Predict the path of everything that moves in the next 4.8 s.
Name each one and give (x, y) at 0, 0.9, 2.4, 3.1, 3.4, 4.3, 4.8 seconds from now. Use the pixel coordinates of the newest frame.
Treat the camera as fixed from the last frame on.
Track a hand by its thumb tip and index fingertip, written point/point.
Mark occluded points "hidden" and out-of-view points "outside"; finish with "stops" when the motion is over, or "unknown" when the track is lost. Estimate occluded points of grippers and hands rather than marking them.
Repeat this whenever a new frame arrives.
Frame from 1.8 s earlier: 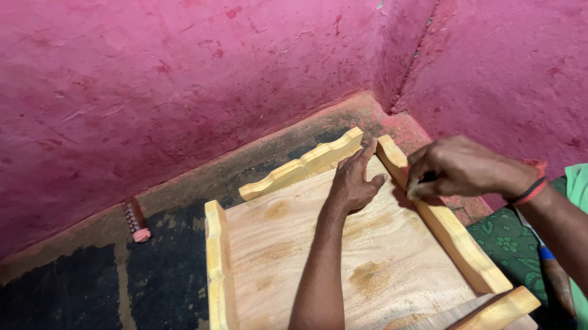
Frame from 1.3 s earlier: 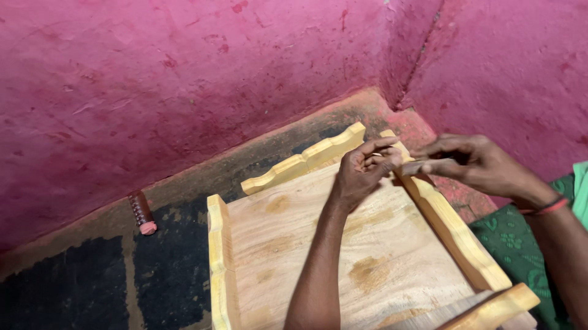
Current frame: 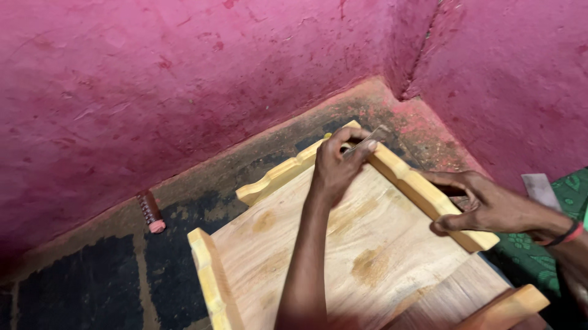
wooden shelf rack with scalloped rails: (347, 240) (367, 232) stops
small folded piece of sandpaper: (369, 140) (408, 151) (408, 157) (392, 150) (400, 150) (401, 155) (406, 162)
left hand: (376, 146)/(373, 144) (407, 154)/(397, 149) (413, 157)/(399, 160) (403, 146)/(398, 147) (409, 149)/(402, 149) (410, 152)/(404, 152) (414, 156)/(407, 157)
right hand: (428, 227)/(406, 177) (438, 197)/(445, 157) (440, 195)/(444, 158) (438, 192)/(441, 162) (442, 194)/(444, 161) (441, 196)/(448, 158) (441, 196)/(448, 158)

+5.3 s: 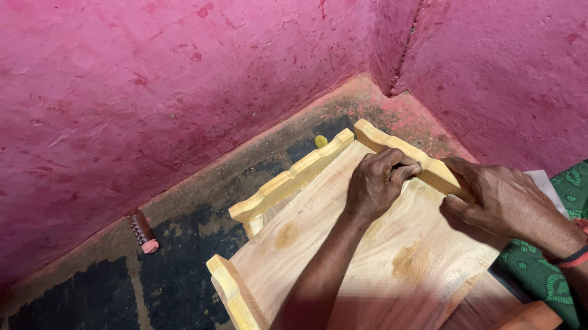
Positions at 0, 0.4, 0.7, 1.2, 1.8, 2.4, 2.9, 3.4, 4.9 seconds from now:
small folded piece of sandpaper: (410, 168) (407, 164) (409, 165) (413, 168) (407, 161) (408, 159) (412, 163) (415, 165) (405, 155)

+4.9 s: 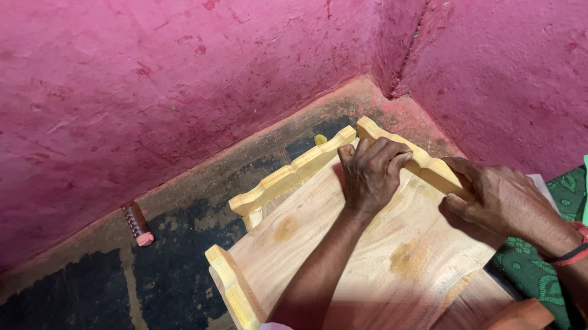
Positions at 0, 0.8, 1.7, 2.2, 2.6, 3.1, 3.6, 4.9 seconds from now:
left hand: (409, 157)/(410, 156) (412, 158)/(411, 157) (416, 161)/(414, 159) (411, 153)/(410, 155) (416, 160)/(414, 159) (411, 156)/(410, 156) (407, 153)/(406, 152) (408, 153)/(396, 150)

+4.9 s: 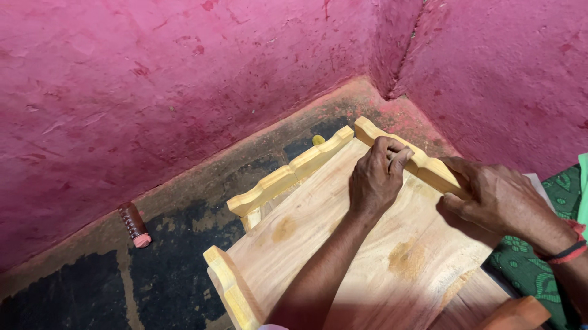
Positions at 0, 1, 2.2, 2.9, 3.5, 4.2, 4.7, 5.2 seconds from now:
small folded piece of sandpaper: (401, 154) (409, 161) (406, 160) (409, 163) (402, 156) (402, 159) (409, 164) (398, 154)
left hand: (408, 152)/(395, 149) (416, 155)/(407, 153) (414, 156)/(407, 156) (416, 158)/(407, 158) (411, 155)/(405, 157) (411, 155)/(405, 155) (413, 157)/(408, 157) (408, 155)/(403, 155)

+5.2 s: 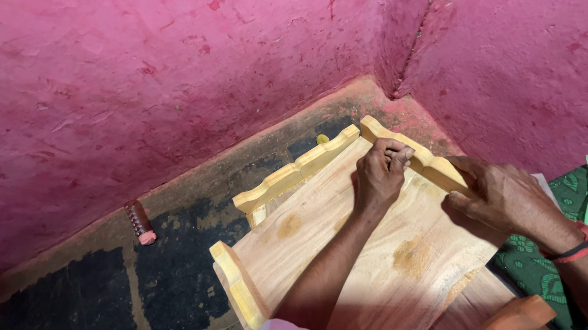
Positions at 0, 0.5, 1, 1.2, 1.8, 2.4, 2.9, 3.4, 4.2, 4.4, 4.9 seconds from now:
small folded piece of sandpaper: (401, 154) (411, 162) (412, 164) (411, 164) (409, 159) (359, 142) (368, 146) (368, 127) (397, 149) (413, 156) (395, 148)
left hand: (412, 154)/(406, 155) (417, 159)/(409, 158) (413, 155)/(405, 156) (416, 159)/(407, 158) (417, 155)/(408, 156) (361, 138)/(356, 135) (378, 148)/(372, 138) (364, 166)/(369, 129) (382, 182)/(401, 141) (392, 187)/(417, 149) (365, 171)/(396, 140)
right hand: (447, 203)/(449, 162) (447, 203)/(447, 163) (446, 205)/(447, 163) (446, 205)/(446, 164) (450, 204)/(451, 164) (444, 202)/(447, 163) (442, 201)/(449, 166) (442, 201)/(448, 166) (444, 203)/(455, 177) (441, 202)/(449, 169) (443, 202)/(449, 168)

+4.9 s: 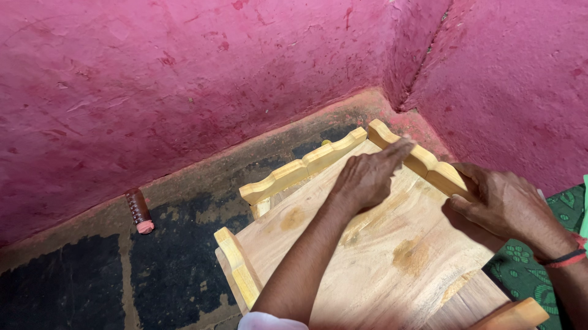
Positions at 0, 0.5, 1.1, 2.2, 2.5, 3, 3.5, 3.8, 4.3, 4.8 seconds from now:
small folded piece of sandpaper: (404, 150) (383, 125) (386, 130) (425, 156) (410, 161) (388, 132) (389, 135) (392, 151) (413, 148) (410, 163)
left hand: (373, 171)/(405, 143) (364, 157)/(384, 122) (367, 169)/(387, 130) (396, 185)/(429, 154) (389, 183)/(417, 150) (357, 162)/(388, 134) (369, 167)/(389, 132) (387, 171)/(398, 135) (388, 178)/(411, 143) (388, 182)/(417, 150)

